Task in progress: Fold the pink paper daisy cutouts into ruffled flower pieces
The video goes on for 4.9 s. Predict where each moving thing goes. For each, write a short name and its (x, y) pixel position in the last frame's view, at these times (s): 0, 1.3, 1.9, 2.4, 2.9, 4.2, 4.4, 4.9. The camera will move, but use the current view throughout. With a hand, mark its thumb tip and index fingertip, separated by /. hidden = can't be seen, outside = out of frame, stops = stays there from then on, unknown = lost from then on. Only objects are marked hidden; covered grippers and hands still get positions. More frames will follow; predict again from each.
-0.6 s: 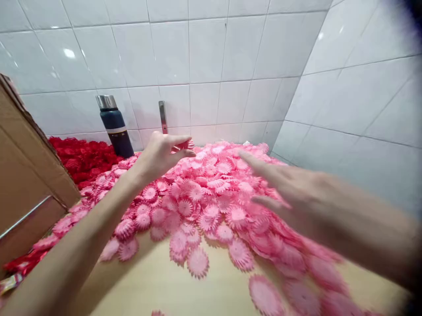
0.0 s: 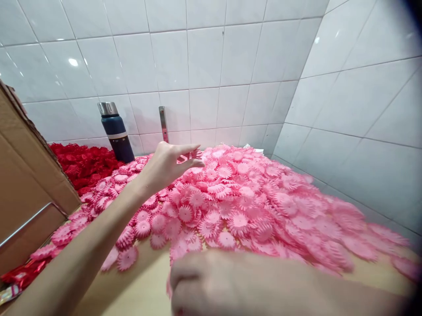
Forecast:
stack of pink daisy cutouts: (196, 155) (219, 203) (213, 217) (216, 217) (210, 214) (210, 218) (211, 219) (119, 177)
left hand: (203, 165)/(206, 151) (225, 210)/(225, 187) (209, 219)/(207, 214) (210, 228)/(214, 231) (201, 218)/(206, 223) (207, 211)/(203, 196) (214, 225)/(209, 210) (132, 171)/(120, 158)
right hand: outside (244, 192)/(241, 198) (224, 223)/(215, 218) (230, 223)/(225, 225) (226, 222)/(217, 225) (223, 223)/(217, 222) (223, 226)/(216, 224) (232, 203)/(226, 216)

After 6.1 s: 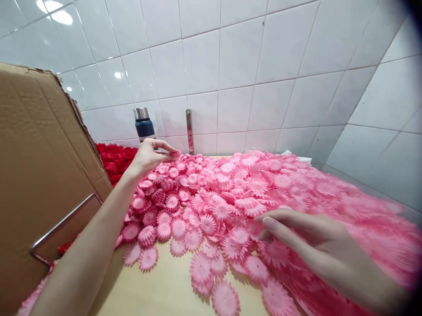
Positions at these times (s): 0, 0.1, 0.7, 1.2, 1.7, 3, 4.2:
stack of pink daisy cutouts: (175, 156) (192, 156) (266, 208) (259, 220) (258, 226) (260, 235) (261, 237)
left hand: (183, 158)/(179, 153) (199, 160)/(192, 154) (276, 226)/(277, 208) (251, 221)/(253, 220) (264, 246)/(265, 215) (253, 249)/(282, 240) (255, 248)/(261, 265)
right hand: (263, 225)/(260, 237) (262, 224)/(256, 226) (274, 227)/(263, 215) (271, 225)/(264, 218) (267, 232)/(262, 227) (265, 250)/(260, 229) (262, 255)/(276, 243)

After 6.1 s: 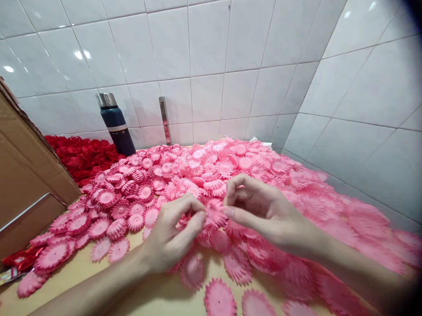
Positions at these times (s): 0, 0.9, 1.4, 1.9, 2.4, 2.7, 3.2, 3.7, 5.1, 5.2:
stack of pink daisy cutouts: (187, 219) (190, 220) (191, 219) (173, 208) (186, 218) (190, 218) (172, 208) (191, 219) (174, 208) (177, 206)
pink daisy cutout: hidden (213, 208) (214, 209) (229, 189) hidden hidden hidden hidden hidden hidden
pink daisy cutout: hidden hidden hidden hidden (212, 205) (212, 207) (227, 189) hidden hidden hidden
pink daisy cutout: hidden hidden hidden hidden hidden hidden hidden (211, 208) (228, 188) (223, 191)
left hand: (202, 212)/(203, 226) (220, 219)/(213, 224) (212, 215)/(211, 228) (188, 200)/(189, 214) (211, 213)/(210, 218) (214, 214)/(209, 224) (184, 196)/(184, 211) (217, 218)/(210, 223) (188, 202)/(190, 212) (191, 202)/(192, 203)
right hand: (225, 209)/(233, 206) (220, 210)/(218, 208) (222, 214)/(219, 212) (235, 186)/(243, 182) (219, 209)/(214, 207) (218, 214)/(213, 211) (234, 190)/(236, 190) (215, 214)/(216, 209) (233, 189)/(240, 184) (228, 193)/(234, 189)

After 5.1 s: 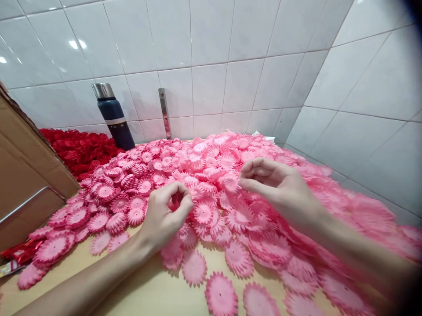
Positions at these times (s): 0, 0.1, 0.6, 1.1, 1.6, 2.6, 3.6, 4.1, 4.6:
stack of pink daisy cutouts: (175, 202) (178, 200) (191, 210) (187, 209) (184, 208) (179, 206) (192, 212) (192, 212) (180, 204)
pink daisy cutout: hidden hidden (212, 203) (221, 193) (217, 190) hidden hidden hidden hidden
pink daisy cutout: hidden hidden hidden hidden hidden hidden (213, 204) (214, 202) (221, 185)
left hand: (189, 196)/(190, 206) (192, 196)/(193, 197) (212, 209)/(209, 215) (201, 200)/(202, 211) (202, 203)/(203, 207) (191, 201)/(187, 211) (210, 208)/(209, 218) (208, 207)/(210, 216) (198, 197)/(198, 197)
right hand: (235, 183)/(243, 178) (230, 186)/(237, 182) (218, 210)/(216, 204) (231, 194)/(231, 195) (226, 194)/(228, 194) (238, 178)/(243, 177) (218, 213)/(221, 210) (220, 207)/(223, 205) (226, 190)/(234, 188)

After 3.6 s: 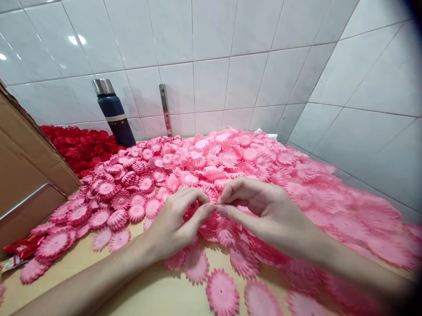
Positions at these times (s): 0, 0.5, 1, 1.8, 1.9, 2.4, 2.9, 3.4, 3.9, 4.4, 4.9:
stack of pink daisy cutouts: (193, 209) (193, 209) (180, 201) (190, 208) (190, 208) (191, 208) (176, 196) (173, 193) (188, 207) (170, 193) (189, 206)
pink daisy cutout: (214, 201) (215, 199) (222, 182) hidden hidden hidden hidden hidden hidden hidden hidden
pink daisy cutout: hidden hidden hidden (215, 201) (215, 201) (214, 200) (218, 186) (223, 183) hidden hidden hidden
left hand: (212, 206)/(210, 215) (210, 205)/(212, 214) (199, 194)/(199, 194) (211, 203)/(213, 211) (210, 203)/(211, 212) (211, 202)/(212, 208) (192, 185)/(194, 194) (196, 185)/(191, 180) (209, 200)/(213, 206) (184, 180)/(186, 190) (215, 204)/(212, 207)
right hand: (219, 210)/(222, 207) (221, 204)/(224, 202) (228, 187)/(236, 184) (220, 203)/(222, 203) (221, 203)/(222, 203) (217, 211)/(221, 203) (227, 190)/(235, 187) (229, 188)/(234, 183) (220, 204)/(224, 196) (231, 197)/(234, 191) (221, 200)/(225, 192)

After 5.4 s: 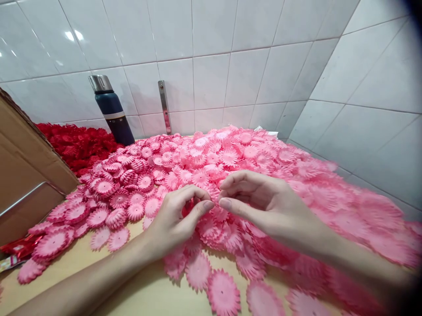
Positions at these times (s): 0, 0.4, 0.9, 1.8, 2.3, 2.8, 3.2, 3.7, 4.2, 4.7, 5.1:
stack of pink daisy cutouts: (190, 206) (192, 207) (171, 190) (172, 191) (193, 208) (192, 210) (195, 212) (195, 210) (197, 211) hidden hidden
pink daisy cutout: (215, 198) (216, 198) (226, 183) (236, 166) hidden hidden hidden hidden hidden hidden hidden
left hand: (212, 202)/(213, 211) (211, 201)/(213, 213) (188, 179)/(190, 189) (191, 183)/(188, 183) (214, 203)/(211, 213) (212, 204)/(213, 213) (216, 208)/(214, 217) (213, 205)/(212, 219) (212, 205)/(212, 220) (214, 206)/(212, 224) (213, 207)/(209, 227)
right hand: (219, 206)/(221, 194) (219, 205)/(226, 193) (230, 182)/(240, 177) (245, 164)/(255, 165) (219, 203)/(227, 200) (219, 208)/(225, 201) (218, 208)/(224, 202) (220, 210)/(222, 203) (220, 206)/(224, 200) (220, 207)/(223, 202) (219, 212)/(222, 203)

